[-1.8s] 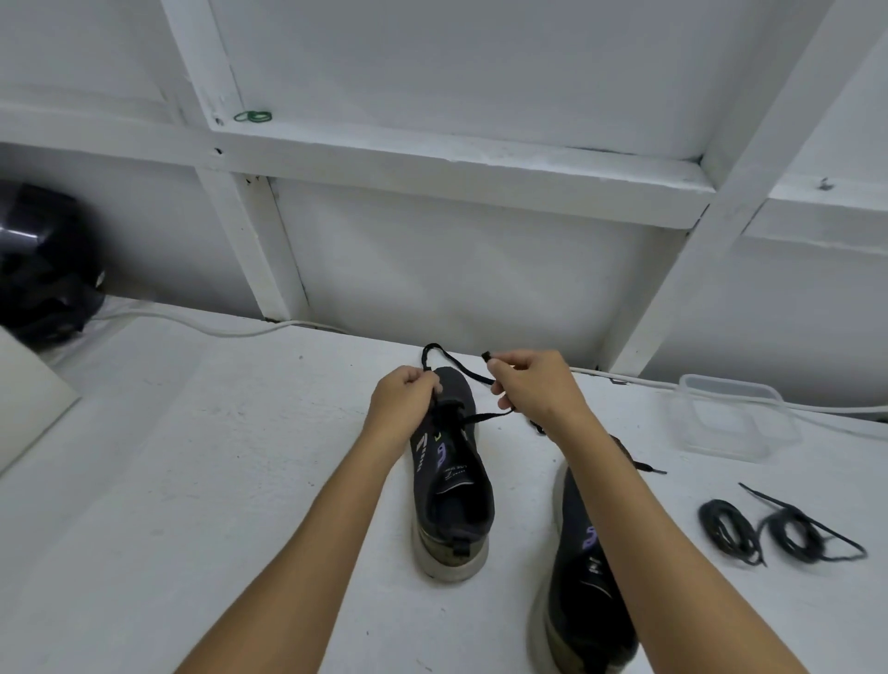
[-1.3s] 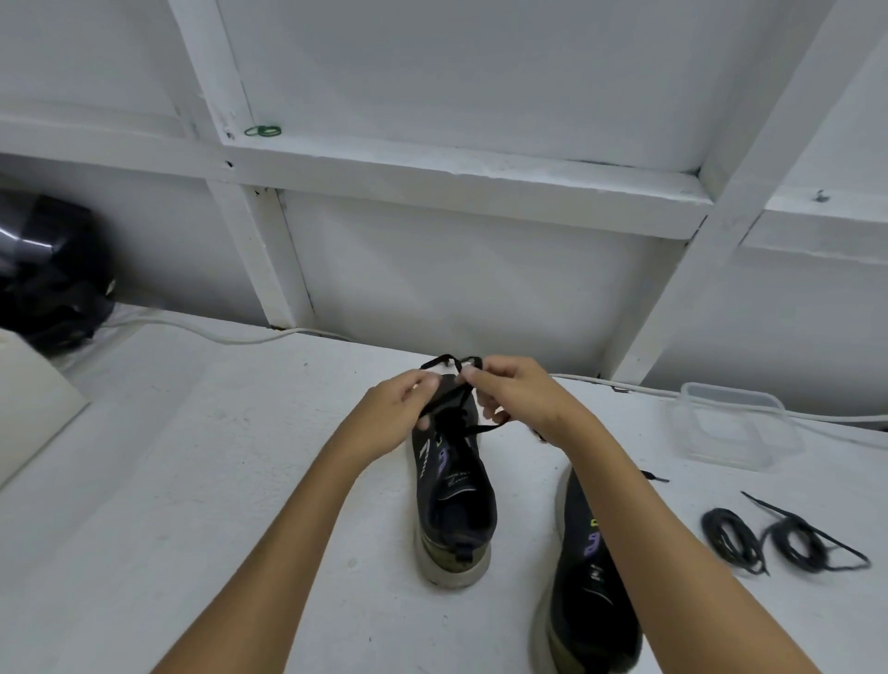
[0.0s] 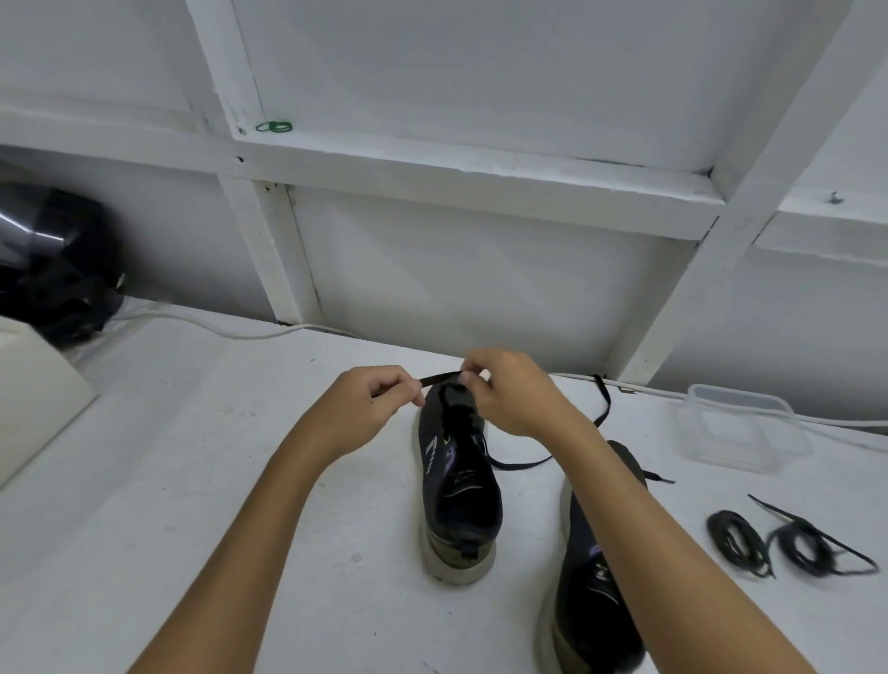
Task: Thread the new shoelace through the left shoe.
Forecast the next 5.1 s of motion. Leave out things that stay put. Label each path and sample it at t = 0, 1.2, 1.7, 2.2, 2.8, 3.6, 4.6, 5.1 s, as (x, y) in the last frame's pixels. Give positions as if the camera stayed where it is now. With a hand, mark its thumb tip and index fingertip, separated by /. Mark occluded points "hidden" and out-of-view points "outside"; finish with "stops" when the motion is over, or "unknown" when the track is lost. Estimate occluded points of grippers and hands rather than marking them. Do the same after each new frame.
flat black shoelace: (472, 396) (487, 404) (499, 410) (493, 400) (492, 401) (491, 400) (485, 421) (495, 426)
left hand: (415, 383)/(419, 408) (403, 401)/(413, 418) (418, 421)/(423, 424) (431, 441)/(431, 434) (438, 444)/(438, 442) (471, 468)/(461, 454) (499, 467)/(434, 422) (484, 469)/(446, 430)
right hand: (469, 372)/(466, 384) (545, 365)/(541, 380) (473, 419)/(468, 414) (453, 446)/(453, 444) (446, 447)/(441, 447) (465, 435)/(468, 445) (482, 451)/(490, 452) (474, 412)/(516, 416)

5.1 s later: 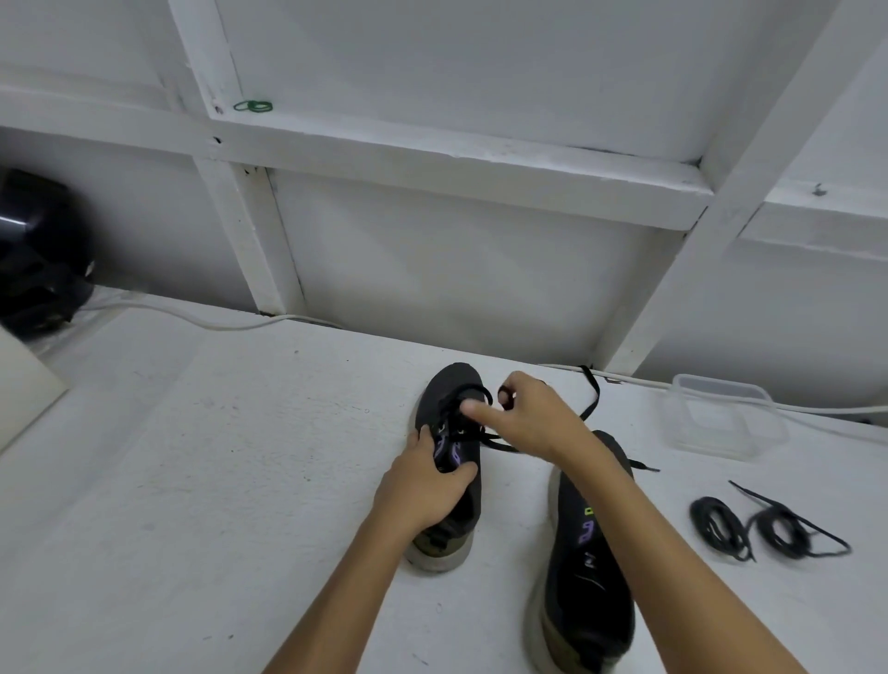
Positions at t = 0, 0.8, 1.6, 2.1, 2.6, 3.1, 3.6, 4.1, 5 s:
flat black shoelace: (484, 417) (498, 366) (401, 418) (436, 408) (464, 398) (434, 388) (442, 391) (415, 389) (416, 388)
left hand: (474, 460)/(435, 421) (471, 460)/(427, 419) (308, 405)/(305, 411) (471, 428)/(475, 397) (475, 418)/(484, 369) (337, 363)/(347, 372) (405, 394)/(407, 388) (457, 440)/(461, 432) (460, 449)/(464, 437)
right hand: (464, 403)/(505, 407) (563, 295)/(561, 307) (491, 436)/(488, 414) (478, 391)/(476, 399) (506, 391)/(509, 410) (539, 414)/(536, 431) (522, 413)/(520, 413) (475, 432)/(476, 427) (474, 440)/(451, 444)

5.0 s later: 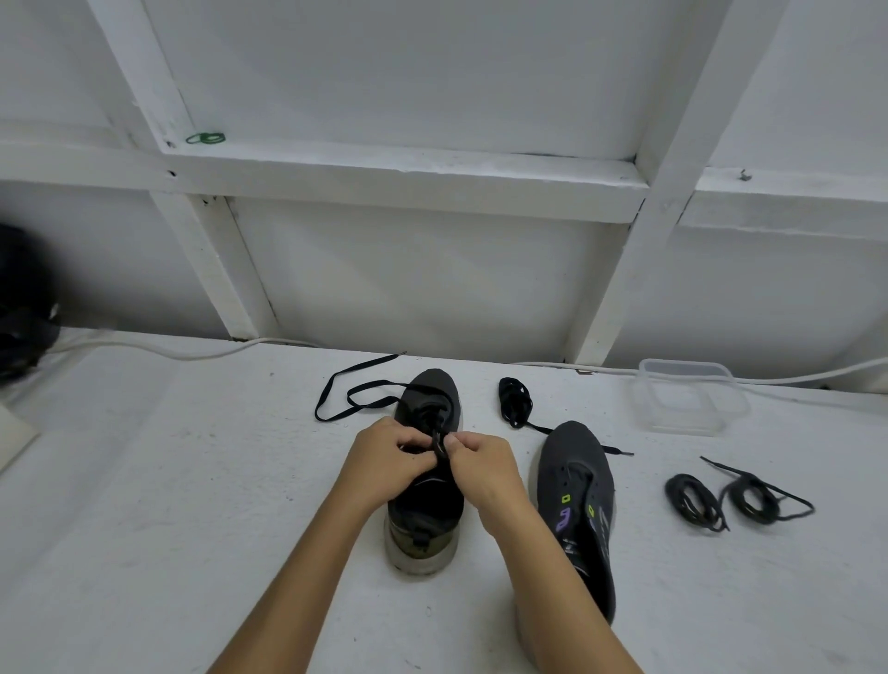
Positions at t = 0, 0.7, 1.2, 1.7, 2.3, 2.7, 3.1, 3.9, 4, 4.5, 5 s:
flat black shoelace: (388, 397) (379, 387) (396, 404) (390, 408) (403, 402) (397, 389) (420, 375) (435, 373) (429, 379) (460, 384) (448, 420)
left hand: (437, 452)/(440, 440) (395, 409)/(404, 418) (361, 370)/(365, 390) (346, 359)/(344, 388) (417, 392)/(387, 390) (395, 346)/(367, 348) (377, 372)/(369, 365) (423, 361)/(424, 377) (422, 334)/(437, 350) (408, 384)/(412, 405) (344, 372)/(354, 389)
right hand: (449, 442)/(427, 449) (437, 453)/(435, 453) (428, 458)/(450, 449) (429, 456)/(447, 455) (429, 456)/(448, 458) (421, 451)/(446, 439) (465, 349)/(446, 370) (482, 343)/(470, 356) (452, 375)/(443, 378) (463, 345)/(447, 357) (594, 412)/(608, 431)

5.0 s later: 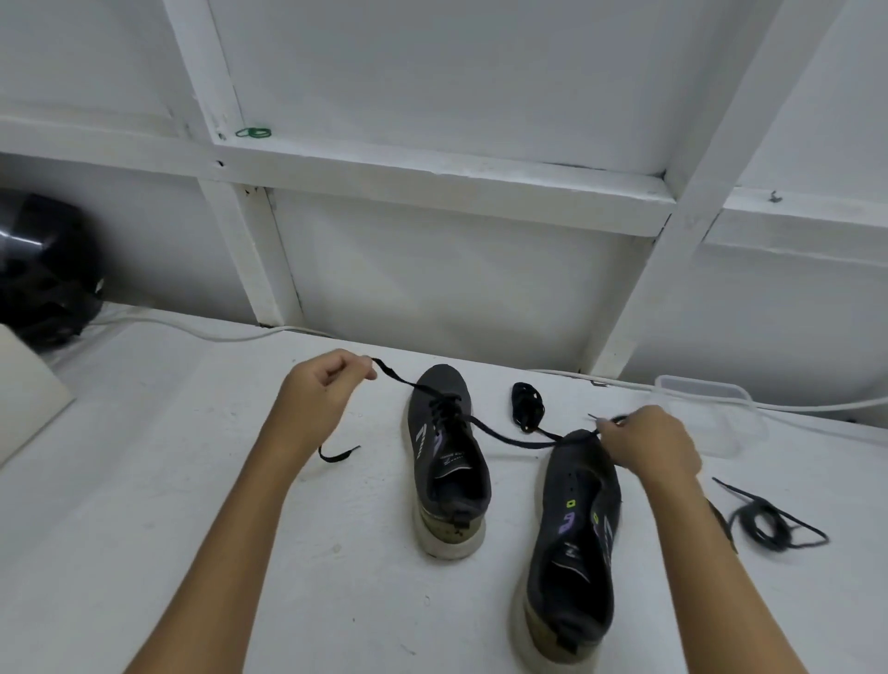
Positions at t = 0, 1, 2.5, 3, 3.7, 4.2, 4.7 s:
dark grey sneaker: (448, 461) (448, 461) (446, 463) (446, 462) (434, 461) stops
flat black shoelace: (461, 416) (472, 396) (467, 414) (469, 412) (465, 409) (462, 410) (470, 407)
left hand: (365, 359)/(373, 377) (359, 428)/(373, 434) (430, 435)/(429, 430) (434, 437)/(435, 432) (416, 450)/(419, 413) (415, 448)/(421, 428) (457, 452)/(434, 433)
right hand: (606, 422)/(618, 442) (535, 359)/(553, 345) (441, 449)/(436, 447) (443, 449)/(436, 445) (430, 436)/(427, 444) (480, 381)/(476, 394) (478, 343)/(473, 358)

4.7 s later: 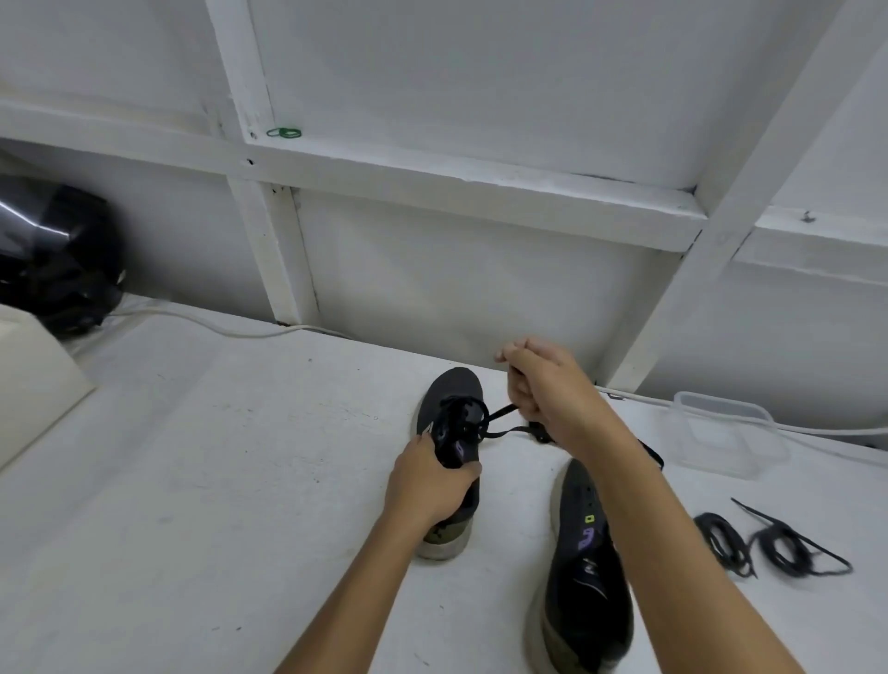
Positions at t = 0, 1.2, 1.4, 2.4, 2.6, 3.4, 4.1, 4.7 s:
flat black shoelace: (493, 417) (488, 435) (482, 394) (437, 423) (436, 432) (489, 396) (470, 388) (454, 383)
left hand: (476, 461)/(451, 440) (473, 461)/(455, 440) (473, 461)/(455, 442) (354, 393)/(368, 404) (332, 426)/(323, 428) (494, 398)/(492, 411) (451, 380)/(458, 388) (415, 340)/(423, 349)
right hand: (503, 353)/(498, 367) (496, 448)/(498, 461) (512, 349)/(506, 370) (502, 406)/(497, 381) (477, 444)/(469, 423) (519, 382)/(527, 406) (515, 394)/(517, 412) (512, 409)/(498, 421)

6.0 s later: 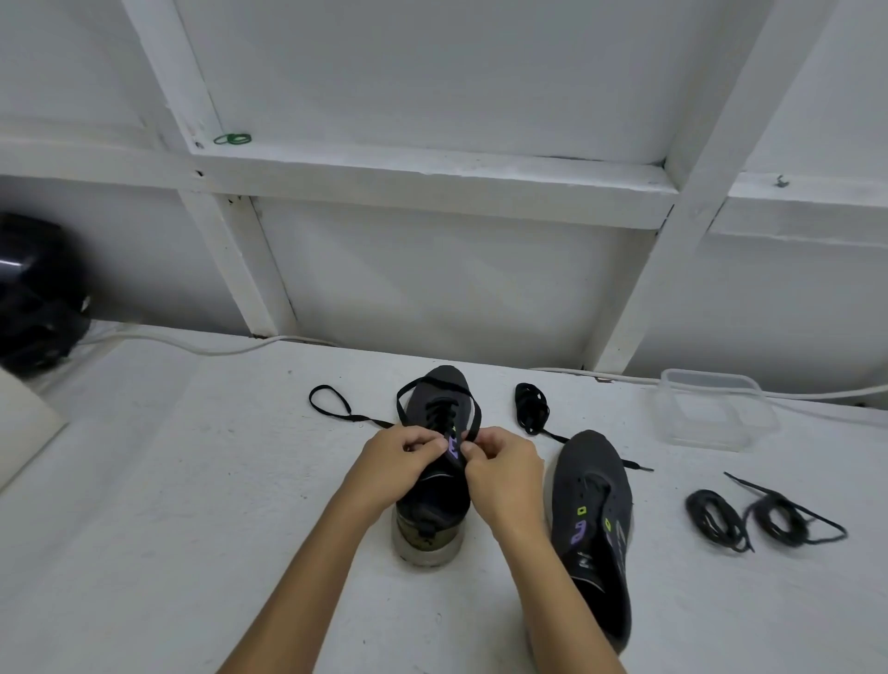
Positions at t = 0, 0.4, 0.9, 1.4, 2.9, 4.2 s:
left hand: (443, 439)/(449, 437) (442, 439)/(449, 437) (448, 455)/(450, 439) (447, 452)/(449, 452) (361, 357)/(357, 374) (433, 395)/(436, 421)
right hand: (467, 444)/(457, 442) (468, 445)/(461, 453) (462, 443)/(448, 462) (456, 480)/(437, 443) (426, 464)/(446, 466) (426, 461)/(441, 469)

